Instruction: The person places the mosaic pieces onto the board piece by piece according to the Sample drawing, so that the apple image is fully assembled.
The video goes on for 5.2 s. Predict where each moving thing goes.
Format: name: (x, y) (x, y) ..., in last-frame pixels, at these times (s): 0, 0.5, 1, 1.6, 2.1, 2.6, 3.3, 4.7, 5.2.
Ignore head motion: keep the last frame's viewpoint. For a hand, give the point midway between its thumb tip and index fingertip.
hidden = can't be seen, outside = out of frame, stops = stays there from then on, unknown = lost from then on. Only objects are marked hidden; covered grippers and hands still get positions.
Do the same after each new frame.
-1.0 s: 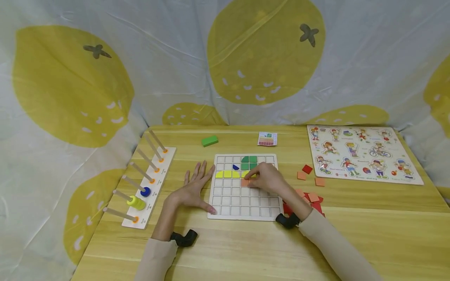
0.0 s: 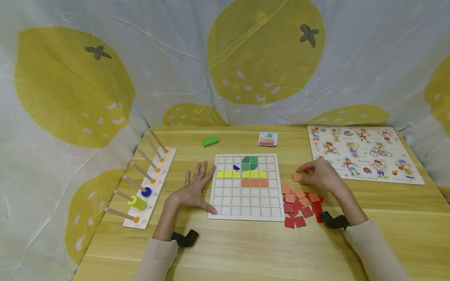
orange square tile: (297, 177) (295, 177) (263, 179) (238, 183) stops
orange square tile: (320, 182) (320, 182) (320, 182) (320, 182) (320, 182) (320, 182) (321, 181) (276, 183) (232, 183)
right hand: (294, 179) (293, 180) (261, 181) (234, 185) (232, 184) (246, 178) (319, 185) (273, 185) (229, 185)

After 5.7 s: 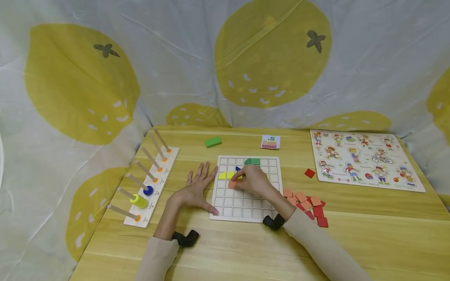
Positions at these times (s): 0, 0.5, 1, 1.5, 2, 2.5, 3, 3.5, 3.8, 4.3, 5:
orange square tile: (288, 193) (288, 193) (288, 193) (287, 192) (290, 187) (295, 181) (243, 184) (226, 182) (224, 184) stops
right hand: (227, 185) (230, 182) (286, 189) (283, 193) (285, 188) (290, 183) (240, 186) (222, 184) (221, 185) (218, 186) (217, 185)

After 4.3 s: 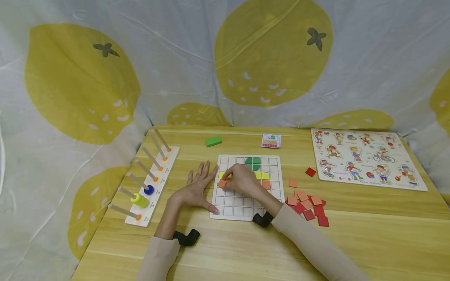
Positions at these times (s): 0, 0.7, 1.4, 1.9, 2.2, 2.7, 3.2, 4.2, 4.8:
orange square tile: (293, 183) (293, 183) (293, 183) (293, 183) (293, 182) (292, 182) (291, 177) (267, 193) (267, 193)
right hand: (218, 186) (217, 185) (217, 184) (234, 176) (279, 180) (291, 184) (289, 181) (262, 194) (295, 198)

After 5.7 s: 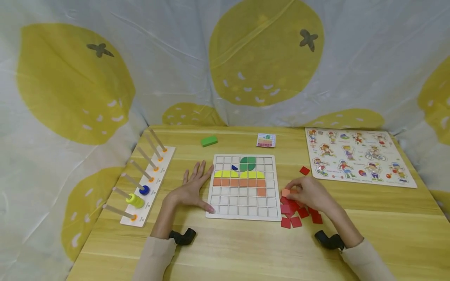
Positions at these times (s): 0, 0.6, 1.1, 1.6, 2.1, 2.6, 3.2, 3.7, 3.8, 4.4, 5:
orange square tile: (285, 193) (254, 189) stops
orange square tile: (310, 198) (310, 198) (310, 198) (310, 197) (309, 196) (275, 192) (246, 191) stops
orange square tile: hidden hidden hidden hidden (297, 195) hidden hidden hidden hidden (297, 193) (263, 191)
right hand: (280, 193) (248, 191) (248, 192) (283, 192) (306, 199) (271, 195) (241, 193) (250, 188) (263, 188) (293, 196) (261, 194)

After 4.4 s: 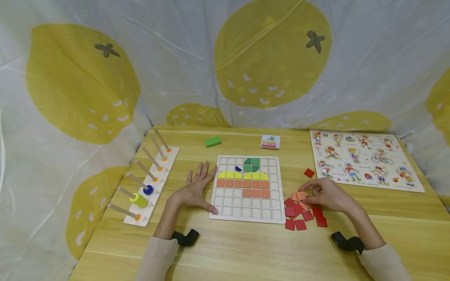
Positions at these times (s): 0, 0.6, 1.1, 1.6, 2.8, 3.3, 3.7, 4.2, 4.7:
orange square tile: (302, 195) (267, 192) (241, 192) stops
orange square tile: (295, 197) (295, 197) (295, 197) (295, 197) (295, 188) (256, 190) (231, 192) stops
right hand: (298, 198) (265, 195) (237, 193) (233, 193) (291, 191) (254, 192) (228, 195) (225, 193) (249, 190)

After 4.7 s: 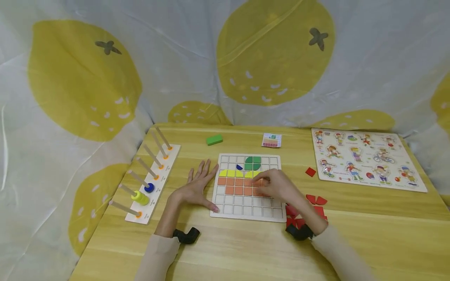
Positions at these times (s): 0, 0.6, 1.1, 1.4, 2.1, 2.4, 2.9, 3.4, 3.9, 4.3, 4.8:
orange square tile: (306, 203) (306, 202) (304, 191) (305, 191) (263, 189) (229, 190) (223, 189) stops
right hand: (250, 189) (300, 204) (298, 194) (299, 193) (260, 191) (226, 194) (218, 191) (216, 191) (244, 184) (296, 178) (305, 177)

